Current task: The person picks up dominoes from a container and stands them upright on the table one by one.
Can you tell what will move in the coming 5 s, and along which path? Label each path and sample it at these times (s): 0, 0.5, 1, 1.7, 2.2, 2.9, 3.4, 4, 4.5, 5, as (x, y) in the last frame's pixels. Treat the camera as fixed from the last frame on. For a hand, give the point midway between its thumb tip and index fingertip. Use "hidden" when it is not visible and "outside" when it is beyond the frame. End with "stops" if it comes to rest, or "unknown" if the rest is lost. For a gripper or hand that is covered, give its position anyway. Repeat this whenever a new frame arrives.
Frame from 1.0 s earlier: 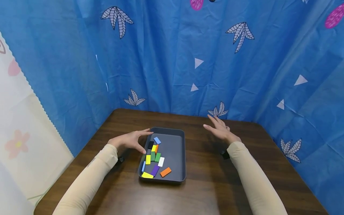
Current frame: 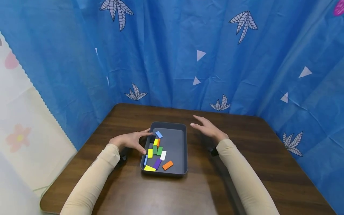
orange domino: (159, 143) (159, 143) (159, 143) (159, 143) (159, 143) (158, 142) (158, 142) (161, 138) (164, 133) (169, 129)
right hand: (192, 120) (184, 121) (174, 125) (162, 130) (158, 136) (156, 143) (156, 145) (159, 141) (162, 136) (167, 131)

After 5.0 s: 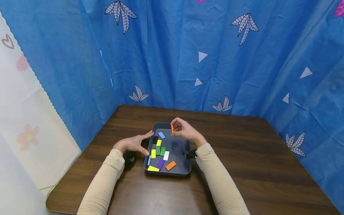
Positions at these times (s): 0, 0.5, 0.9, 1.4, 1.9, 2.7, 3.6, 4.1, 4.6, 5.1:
orange domino: (173, 129) (182, 123) (192, 123) (196, 123) (200, 126) (200, 133) (200, 136) stops
right hand: (171, 131) (181, 124) (190, 123) (195, 124) (199, 128) (200, 135) (200, 138) (200, 139) (199, 140) (203, 137)

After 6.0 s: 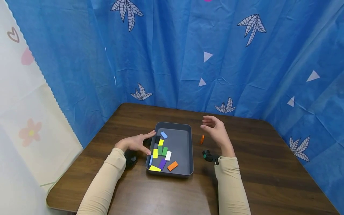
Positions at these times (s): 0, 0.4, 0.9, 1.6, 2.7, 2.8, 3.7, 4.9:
right hand: (202, 122) (190, 124) (175, 127) (165, 131) (164, 137) (164, 137) (164, 139) (168, 137)

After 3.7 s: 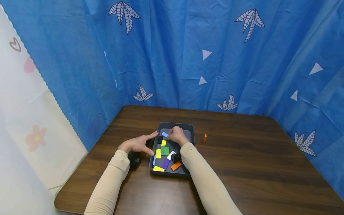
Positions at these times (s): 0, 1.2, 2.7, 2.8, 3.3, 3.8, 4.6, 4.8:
light blue domino: (165, 135) (168, 133) (180, 128) (181, 127) (188, 129) (198, 127) (210, 127) (212, 130)
right hand: (166, 139) (170, 137) (182, 130) (183, 129) (191, 130) (201, 129) (211, 124) (213, 127)

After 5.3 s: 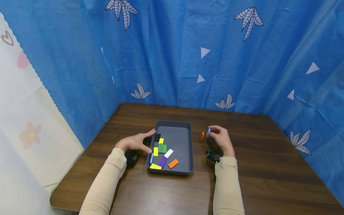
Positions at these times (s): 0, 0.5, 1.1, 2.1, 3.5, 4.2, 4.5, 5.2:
right hand: (209, 131) (207, 133) (207, 135) (211, 130) (167, 144) (168, 150) (169, 152) (171, 153)

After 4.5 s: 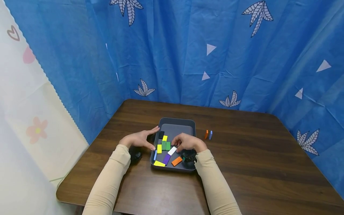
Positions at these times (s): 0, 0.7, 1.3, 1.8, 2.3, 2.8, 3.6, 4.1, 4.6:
white domino: (172, 150) (172, 151) (177, 142) (184, 133) (196, 126) (211, 122) (217, 130) (215, 134) (215, 135)
right hand: (173, 150) (175, 151) (178, 142) (186, 131) (196, 123) (212, 119) (218, 128) (217, 132) (216, 134)

